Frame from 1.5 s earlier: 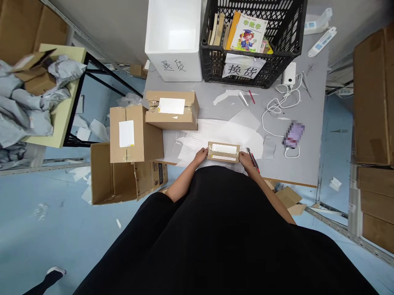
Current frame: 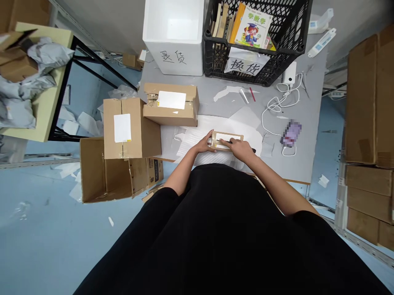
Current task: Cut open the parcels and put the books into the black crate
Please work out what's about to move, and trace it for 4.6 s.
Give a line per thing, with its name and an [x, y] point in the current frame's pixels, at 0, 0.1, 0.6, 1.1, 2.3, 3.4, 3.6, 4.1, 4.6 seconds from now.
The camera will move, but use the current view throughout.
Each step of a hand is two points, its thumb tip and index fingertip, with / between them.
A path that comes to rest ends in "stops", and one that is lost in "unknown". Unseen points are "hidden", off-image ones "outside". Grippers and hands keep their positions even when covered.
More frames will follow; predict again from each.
red and black utility knife: [241, 146] [240, 144] [236, 143] [238, 144] [257, 154] [253, 160] [253, 160] [252, 166] [251, 159]
left hand: [217, 152]/[215, 129] [217, 152]/[213, 129] [217, 149]/[214, 129] [217, 150]/[215, 132] [219, 150]/[218, 130] [234, 153]/[234, 137] [234, 153]/[234, 137] [234, 152]/[233, 136] [212, 128]/[212, 129]
right hand: [233, 147]/[221, 140] [229, 145]/[219, 140] [225, 145]/[216, 140] [228, 146]/[220, 142] [258, 155]/[252, 146] [249, 154]/[246, 146] [248, 157]/[245, 149] [250, 159]/[252, 152] [251, 156]/[253, 151]

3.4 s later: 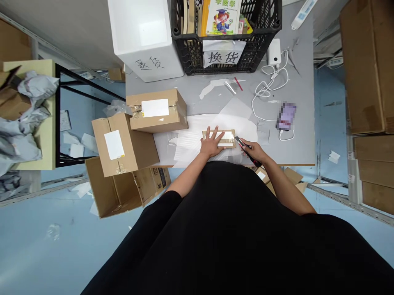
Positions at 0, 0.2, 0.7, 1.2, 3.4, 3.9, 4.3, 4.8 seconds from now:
left hand: [227, 149]/[225, 132] [227, 149]/[224, 132] [226, 148]/[223, 132] [200, 128]/[202, 128] [204, 138]/[201, 140] [201, 141]/[202, 144] [217, 146]/[207, 128] [216, 152]/[209, 130]
right hand: [242, 147]/[238, 138] [242, 150]/[239, 142] [245, 151]/[247, 144] [247, 147]/[248, 142] [234, 138]/[231, 133] [234, 137]/[231, 135] [246, 148]/[250, 146] [241, 142]/[243, 140]

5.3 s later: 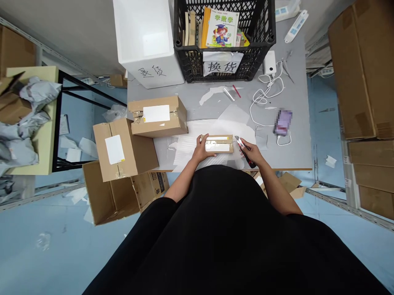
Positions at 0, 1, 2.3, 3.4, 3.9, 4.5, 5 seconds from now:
left hand: [217, 157]/[208, 135] [218, 156]/[207, 135] [213, 151]/[210, 145] [213, 153]/[211, 148] [210, 164]/[214, 154] [207, 155]/[210, 149] [207, 144]/[208, 134]
right hand: [240, 147]/[239, 139] [239, 156]/[236, 148] [237, 150]/[235, 145] [222, 152]/[223, 148] [226, 162]/[223, 155] [230, 153]/[227, 148] [230, 143]/[229, 135]

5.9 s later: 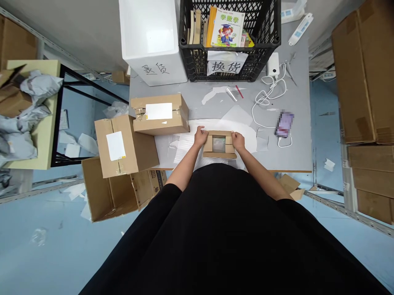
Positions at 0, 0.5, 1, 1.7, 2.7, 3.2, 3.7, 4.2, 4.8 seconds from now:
small cardboard parcel: [219, 144] [219, 144] [218, 142] [218, 144] [219, 145] [219, 145] [218, 146] [218, 139] [220, 125]
small green and yellow book: hidden hidden [217, 145] [217, 145] [218, 145] [219, 146] [219, 146] [220, 140] [222, 129]
white foam wrapping sheet: [219, 145] [219, 145] [219, 145] [219, 145] [218, 145] [219, 145] [219, 145] [220, 140] [221, 129]
left hand: [206, 132]/[205, 128] [216, 146]/[202, 132] [200, 142]/[199, 146] [203, 145]/[202, 145] [213, 144]/[212, 142] [212, 143]/[210, 142] [212, 144]/[211, 142] [214, 141]/[214, 134] [217, 134]/[215, 120]
right hand: [232, 131]/[232, 139] [221, 146]/[233, 134] [235, 140]/[235, 142] [234, 143]/[234, 145] [222, 147]/[224, 142] [217, 149]/[226, 141] [216, 145]/[220, 140] [219, 138]/[218, 134] [222, 129]/[221, 126]

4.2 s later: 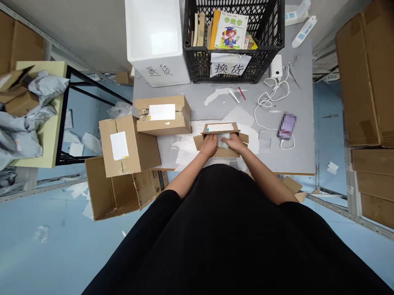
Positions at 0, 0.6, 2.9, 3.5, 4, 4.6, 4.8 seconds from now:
small cardboard parcel: [221, 140] [223, 126] [222, 124] [267, 150] [293, 207] hidden hidden
small green and yellow book: [223, 141] [225, 131] [217, 158] stops
white foam wrapping sheet: [222, 141] [224, 131] [217, 156] stops
left hand: [217, 142]/[216, 135] [220, 135]/[218, 121] [200, 127]/[202, 124] [244, 143]/[247, 139] [270, 189]/[273, 184] [241, 161]/[242, 157] [226, 155]/[226, 151]
right hand: [221, 139]/[220, 135] [225, 130]/[224, 127] [238, 134]/[235, 130] [271, 167]/[270, 164] [291, 226]/[290, 222] [273, 178]/[271, 177] [255, 164]/[254, 164]

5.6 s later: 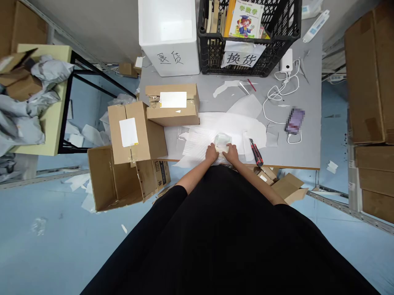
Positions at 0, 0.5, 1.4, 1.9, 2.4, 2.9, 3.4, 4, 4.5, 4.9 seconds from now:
right hand: [224, 153]/[226, 147] [223, 153]/[225, 146] [221, 145]/[225, 143] [237, 146]/[236, 145] unknown

